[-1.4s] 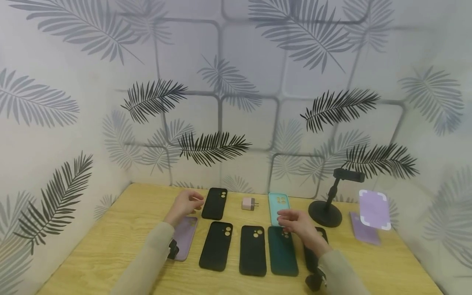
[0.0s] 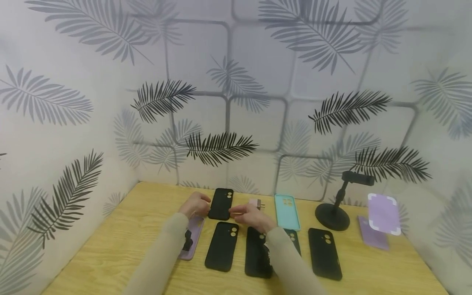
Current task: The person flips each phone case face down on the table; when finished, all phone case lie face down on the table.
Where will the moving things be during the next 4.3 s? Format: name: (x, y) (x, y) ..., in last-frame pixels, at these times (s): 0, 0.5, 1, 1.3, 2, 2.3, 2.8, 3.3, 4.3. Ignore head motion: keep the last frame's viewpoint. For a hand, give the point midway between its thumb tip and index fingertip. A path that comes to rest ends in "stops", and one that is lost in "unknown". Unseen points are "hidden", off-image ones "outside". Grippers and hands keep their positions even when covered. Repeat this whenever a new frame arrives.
left hand: (213, 201) (214, 200) (220, 194) (223, 192) (227, 199) (224, 199) (219, 201) (217, 201) (208, 201)
right hand: (234, 209) (233, 208) (231, 207) (229, 203) (234, 197) (237, 199) (236, 205) (236, 208) (225, 210)

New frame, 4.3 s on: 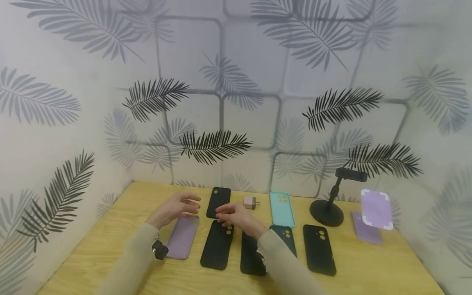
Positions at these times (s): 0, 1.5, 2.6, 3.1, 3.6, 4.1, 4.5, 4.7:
left hand: (203, 199) (179, 219) (193, 214) (192, 221) (186, 222) (183, 223) (185, 218) (189, 215)
right hand: (220, 208) (197, 233) (189, 225) (192, 225) (199, 225) (199, 230) (203, 228) (208, 227)

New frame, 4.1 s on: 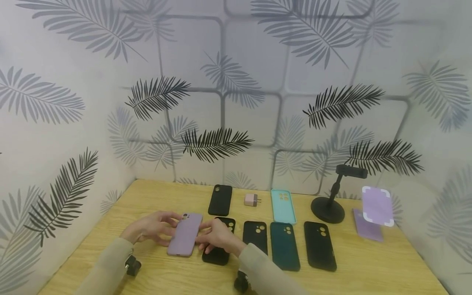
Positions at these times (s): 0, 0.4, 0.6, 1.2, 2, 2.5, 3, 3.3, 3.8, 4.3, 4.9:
black phone case: (218, 246) (218, 246) (218, 246) (218, 246) (221, 240) (218, 239) (216, 236) (217, 234) (221, 237) stops
left hand: (185, 220) (187, 215) (191, 212) (210, 219) (217, 225) (217, 221) (218, 212) (221, 209) (224, 216) (222, 221) (219, 221)
right hand: (200, 226) (205, 225) (209, 224) (229, 227) (234, 228) (231, 227) (228, 227) (225, 226) (225, 223) (233, 223) (235, 229)

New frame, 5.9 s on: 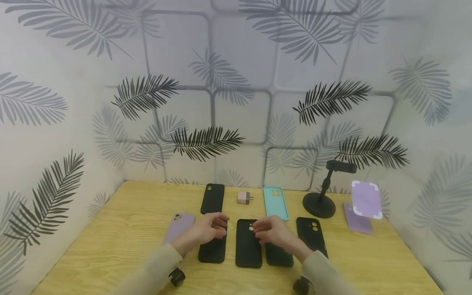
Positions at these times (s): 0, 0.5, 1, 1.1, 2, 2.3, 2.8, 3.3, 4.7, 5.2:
left hand: (230, 219) (239, 226) (237, 217) (237, 216) (245, 216) (247, 220) (247, 223) (243, 223) (261, 223) (270, 226)
right hand: (254, 223) (260, 228) (253, 227) (252, 226) (246, 225) (248, 225) (255, 224) (259, 228) (284, 226) (286, 230)

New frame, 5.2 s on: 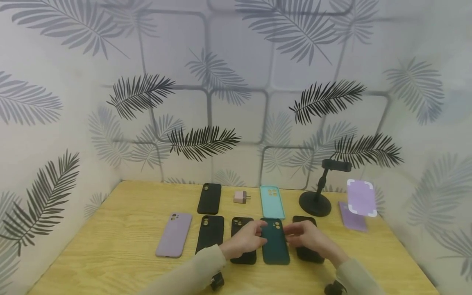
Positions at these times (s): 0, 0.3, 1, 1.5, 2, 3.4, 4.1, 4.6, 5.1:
left hand: (267, 225) (264, 222) (264, 215) (272, 218) (271, 222) (267, 221) (267, 209) (264, 202) (264, 200)
right hand: (282, 228) (282, 229) (272, 226) (274, 224) (282, 219) (284, 230) (282, 216) (281, 210) (281, 206)

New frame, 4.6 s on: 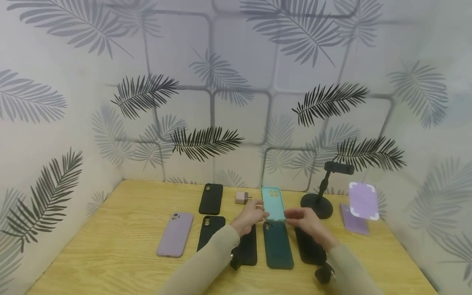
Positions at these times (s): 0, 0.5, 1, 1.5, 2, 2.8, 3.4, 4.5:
left hand: (265, 203) (265, 201) (263, 197) (269, 196) (274, 196) (267, 200) (266, 199) (289, 221)
right hand: (283, 211) (283, 208) (280, 205) (276, 200) (274, 197) (281, 201) (284, 206) (305, 223)

